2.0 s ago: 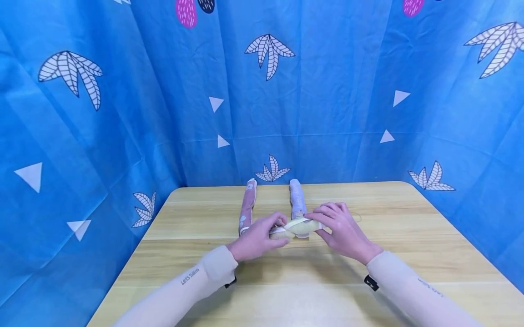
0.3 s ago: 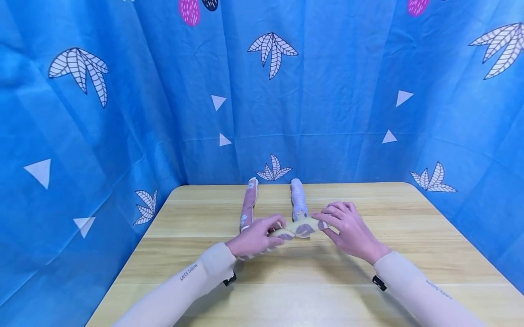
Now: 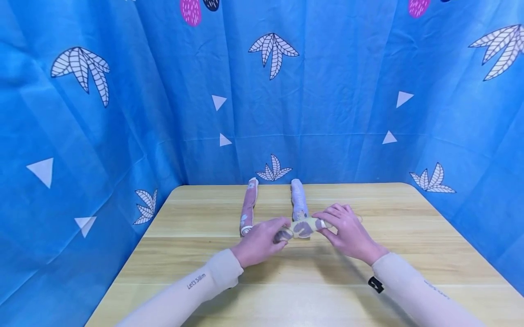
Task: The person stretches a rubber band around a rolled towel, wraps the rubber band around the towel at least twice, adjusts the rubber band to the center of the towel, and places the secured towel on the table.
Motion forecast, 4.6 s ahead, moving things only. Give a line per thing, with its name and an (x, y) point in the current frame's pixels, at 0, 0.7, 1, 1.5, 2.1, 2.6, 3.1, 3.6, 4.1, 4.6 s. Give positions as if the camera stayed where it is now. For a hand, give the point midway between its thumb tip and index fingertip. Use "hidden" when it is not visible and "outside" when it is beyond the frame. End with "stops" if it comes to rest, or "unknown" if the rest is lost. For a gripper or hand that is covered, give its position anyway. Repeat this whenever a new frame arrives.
left hand: (286, 235) (279, 244) (279, 237) (285, 237) (282, 241) (279, 237) (283, 235) (285, 240) (281, 243) (280, 239)

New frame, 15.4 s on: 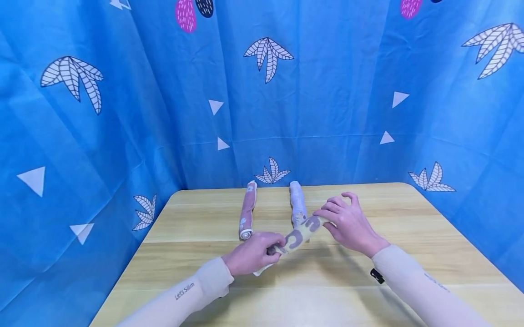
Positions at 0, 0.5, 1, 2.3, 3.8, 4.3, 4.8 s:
yellow patterned rolled towel: (292, 241) (290, 237) (288, 234) (290, 236) (293, 240) (294, 241) (284, 234)
left hand: (280, 253) (272, 254) (272, 240) (276, 252) (279, 255) (274, 261) (273, 247)

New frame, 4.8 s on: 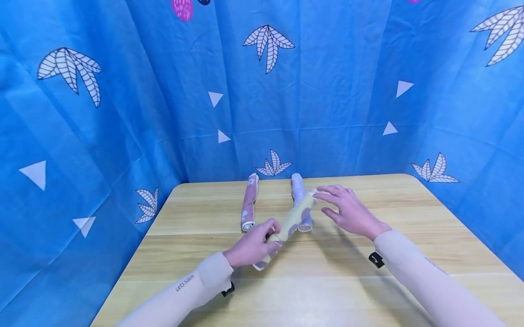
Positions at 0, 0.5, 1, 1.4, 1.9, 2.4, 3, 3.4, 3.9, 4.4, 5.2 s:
yellow patterned rolled towel: (287, 227) (271, 212) (270, 204) (270, 201) (266, 198) (264, 194) stops
lavender rolled towel: (298, 196) (298, 196) (298, 196) (298, 196) (298, 196) (298, 196) (302, 202) (303, 202) (299, 207) (291, 222) (285, 221)
left hand: (277, 240) (269, 220) (270, 211) (270, 209) (273, 199) (297, 193) (297, 194) (302, 193) (304, 192) (302, 212) (291, 218)
right hand: (315, 205) (324, 211) (331, 213) (334, 214) (342, 217) (345, 220) (351, 221) (353, 220) (351, 215) (350, 216) (345, 216)

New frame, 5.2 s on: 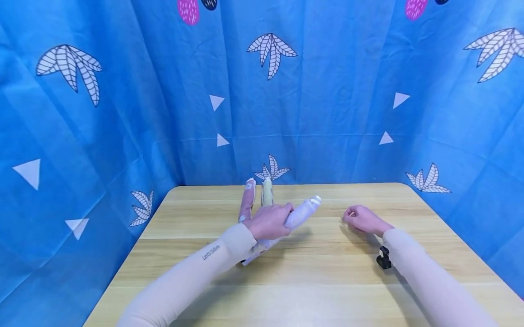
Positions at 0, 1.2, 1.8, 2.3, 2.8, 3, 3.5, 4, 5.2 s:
lavender rolled towel: (287, 225) (285, 228) (285, 231) (288, 234) (296, 235) (297, 234) (296, 233) (274, 229) (283, 252)
thin yellow rubber band: (344, 219) (323, 217) (317, 217) (308, 220) (309, 222) (312, 221) (308, 223) (298, 216) (302, 219)
left hand: (289, 222) (289, 222) (290, 227) (295, 230) (299, 234) (298, 233) (294, 234) (276, 217) (288, 244)
right hand: (342, 221) (319, 219) (311, 215) (302, 222) (301, 224) (302, 220) (301, 221) (309, 225) (294, 218)

